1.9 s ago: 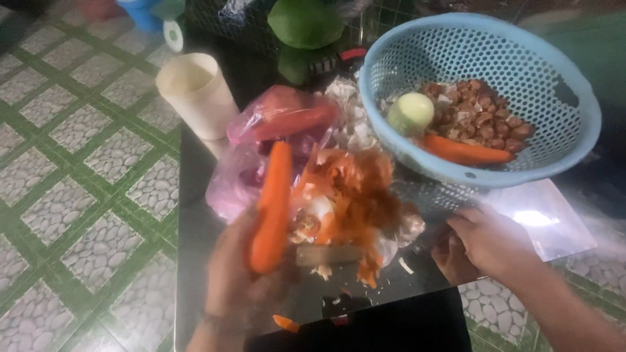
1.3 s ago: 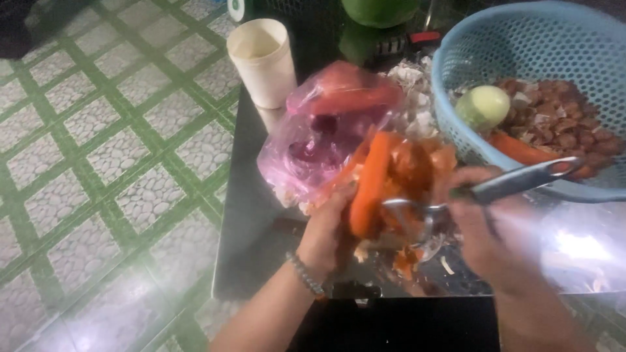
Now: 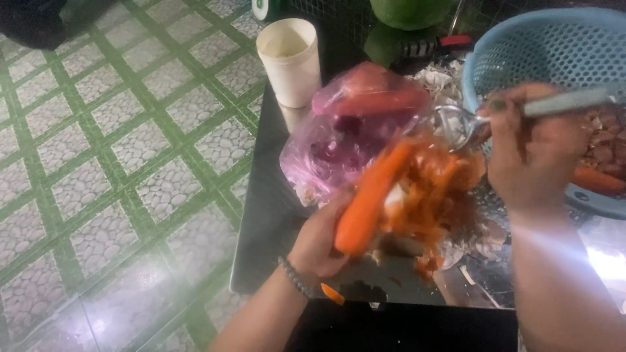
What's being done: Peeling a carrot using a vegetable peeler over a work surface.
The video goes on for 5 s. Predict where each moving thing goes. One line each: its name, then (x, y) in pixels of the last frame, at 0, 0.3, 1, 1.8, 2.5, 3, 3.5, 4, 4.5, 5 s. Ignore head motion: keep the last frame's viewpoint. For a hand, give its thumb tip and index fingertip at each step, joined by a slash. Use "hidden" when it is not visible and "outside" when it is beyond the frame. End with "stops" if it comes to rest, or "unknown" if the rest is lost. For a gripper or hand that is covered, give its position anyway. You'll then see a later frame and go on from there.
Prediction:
orange carrot: (372, 198) (373, 185) (382, 191) (380, 195) (388, 193) (379, 194) (380, 199) (378, 197) (376, 199) (372, 206)
metal vegetable peeler: (528, 110) (407, 230) (436, 217) (434, 170) (505, 124) (500, 134) (502, 125) (493, 134) (479, 139) (471, 154)
left hand: (348, 194)/(370, 189) (347, 179)/(372, 191) (353, 191)/(374, 188) (349, 188)/(367, 185) (353, 188)/(370, 185) (349, 189)/(367, 185) (350, 193)/(367, 190) (352, 191)/(369, 188) (355, 191)/(374, 191) (359, 193)/(380, 187)
right hand: (479, 110)/(471, 120) (387, 228)/(387, 205) (405, 208)/(401, 202) (398, 196)/(394, 196) (466, 129)/(460, 130) (467, 139)/(466, 138) (463, 126)/(465, 125) (448, 139)/(447, 144) (433, 150)/(433, 149) (427, 166)/(425, 169)

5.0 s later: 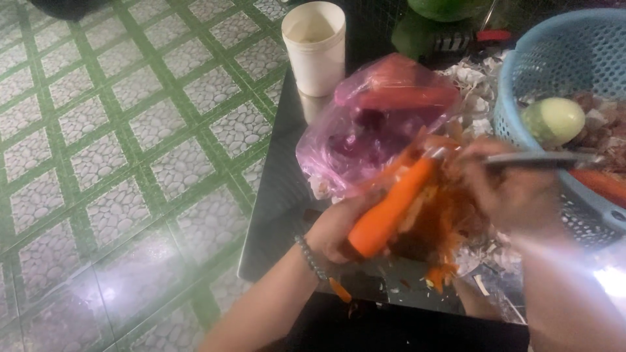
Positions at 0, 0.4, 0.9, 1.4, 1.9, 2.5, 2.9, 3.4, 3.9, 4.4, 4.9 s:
metal vegetable peeler: (509, 159) (525, 146) (552, 144) (490, 174) (455, 210) (481, 178) (442, 234) (509, 181) (531, 165) (459, 230) (442, 238)
left hand: (380, 192)/(402, 187) (381, 207)/(391, 199) (373, 201)/(389, 194) (375, 200)/(397, 200) (374, 198)/(395, 200) (377, 204)/(399, 204) (377, 194)/(401, 201) (375, 195)/(399, 184) (383, 206)/(405, 183) (379, 204)/(402, 197) (379, 209)/(399, 202)
right hand: (457, 169)/(454, 172) (481, 156)/(479, 152) (502, 149)/(497, 151) (451, 177)/(447, 175) (415, 211)/(414, 203) (433, 190)/(434, 189) (416, 239)/(416, 238) (451, 186)/(444, 184) (487, 161)/(481, 153) (418, 230)/(414, 220) (419, 234)/(416, 225)

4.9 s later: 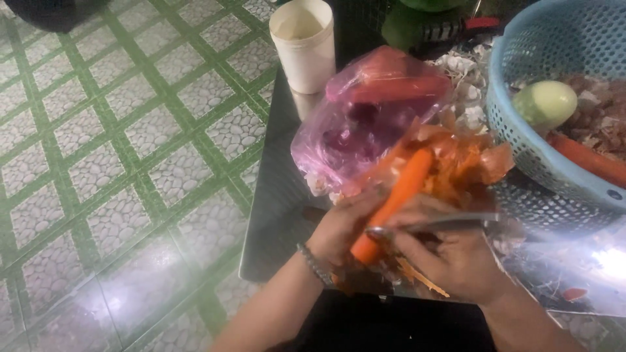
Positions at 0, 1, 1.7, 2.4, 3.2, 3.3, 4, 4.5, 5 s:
orange carrot: (395, 203) (386, 217) (371, 183) (401, 210) (397, 206) (399, 204) (388, 206) (392, 217) (397, 216)
metal vegetable peeler: (432, 225) (489, 185) (488, 192) (539, 190) (517, 183) (521, 166) (468, 218) (500, 202) (516, 192)
left hand: (372, 201)/(392, 194) (368, 202)/(397, 197) (377, 196)/(365, 163) (389, 249)/(395, 184) (380, 235)/(396, 174) (382, 237)/(397, 174) (387, 221)/(396, 180) (394, 219)/(401, 181) (394, 218)/(400, 185)
right hand: (411, 223)/(407, 214) (444, 188)/(443, 181) (462, 186)/(451, 173) (483, 191)/(473, 193) (457, 181)/(451, 183) (471, 173)/(465, 176) (433, 208)/(429, 199) (450, 195)/(446, 189) (458, 187)/(447, 185)

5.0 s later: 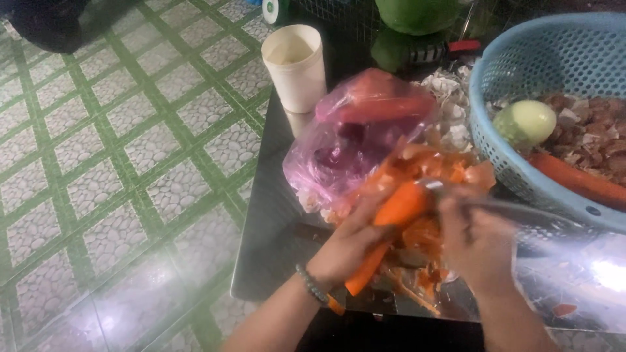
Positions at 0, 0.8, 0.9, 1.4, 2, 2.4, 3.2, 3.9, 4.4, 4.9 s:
orange carrot: (385, 230) (380, 228) (380, 229) (385, 235) (383, 229) (389, 246) (379, 231) (386, 233) (383, 230) (387, 232)
metal vegetable peeler: (499, 206) (473, 226) (505, 201) (522, 202) (527, 188) (511, 190) (513, 200) (511, 174) (507, 186) (525, 185)
left hand: (383, 232)/(388, 199) (371, 206)/(405, 216) (372, 208)/(402, 229) (390, 229)/(404, 206) (385, 219)/(392, 191) (390, 227)/(404, 198) (375, 209)/(406, 215) (383, 213)/(406, 193) (371, 206)/(407, 214) (379, 206)/(413, 206)
right hand: (444, 201)/(434, 199) (430, 217)/(424, 211) (453, 198)/(447, 190) (472, 193)/(457, 188) (478, 186)/(458, 194) (464, 199)/(453, 200) (447, 208)/(439, 202) (457, 186)/(449, 190) (454, 191)/(447, 195) (466, 186)/(454, 187)

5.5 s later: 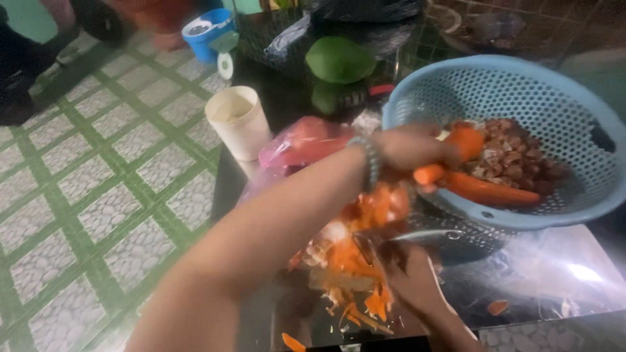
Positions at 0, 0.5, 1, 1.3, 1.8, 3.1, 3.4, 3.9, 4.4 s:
orange carrot: (450, 156) (469, 169) stops
orange carrot: (318, 149) (323, 147) (326, 145) (330, 146) (333, 149) (296, 240) (293, 253) (247, 237) (268, 233)
metal vegetable peeler: (411, 237) (434, 250) (393, 248) (398, 252) (405, 264) (407, 250) stops
wooden-handled knife: (318, 279) (318, 279) (318, 279) (318, 279) (318, 279) (318, 279) (304, 275) (282, 270) (335, 179)
pink plastic bag: (293, 152) (293, 152) (304, 169) (309, 170) (310, 174) (276, 178) stops
left hand: (461, 159)/(454, 140) (367, 149)/(359, 153) (293, 174)/(284, 160) (299, 174)/(293, 154) (306, 159)/(306, 157) (245, 271)/(254, 255) (292, 286)/(289, 236) (269, 250)/(243, 214) (279, 245)/(265, 215)
right hand: (381, 247)/(376, 244) (393, 239)/(383, 235) (368, 232)/(365, 214) (370, 237)/(371, 223) (374, 245)/(374, 234) (318, 242)/(321, 197) (291, 262)/(288, 225) (302, 280)/(292, 248) (341, 197)/(335, 193)

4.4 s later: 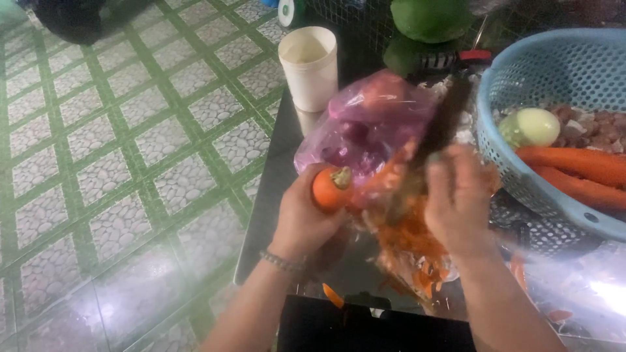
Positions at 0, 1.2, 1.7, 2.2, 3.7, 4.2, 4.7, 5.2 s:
orange carrot: (331, 190) (333, 206) (344, 220) (345, 205) (331, 218) (344, 215) (355, 213) (365, 211)
metal vegetable peeler: (495, 233) (495, 233) (495, 233) (495, 233) (495, 233) (495, 233) (495, 233) (486, 211)
wooden-handled knife: (430, 142) (383, 185) (408, 195) (415, 190) (438, 181) (387, 200) (366, 238) (381, 249)
left hand: (345, 204)/(334, 170) (371, 215)/(351, 164) (381, 237)/(375, 188) (366, 205)/(374, 179) (297, 235)/(323, 177) unknown
right hand: (428, 164)/(419, 158) (387, 206)/(398, 177) (415, 216)/(412, 188) (429, 212)/(423, 191) (406, 193)/(401, 189) (377, 215)/(376, 211) (393, 246)/(384, 223) (474, 216)/(475, 192)

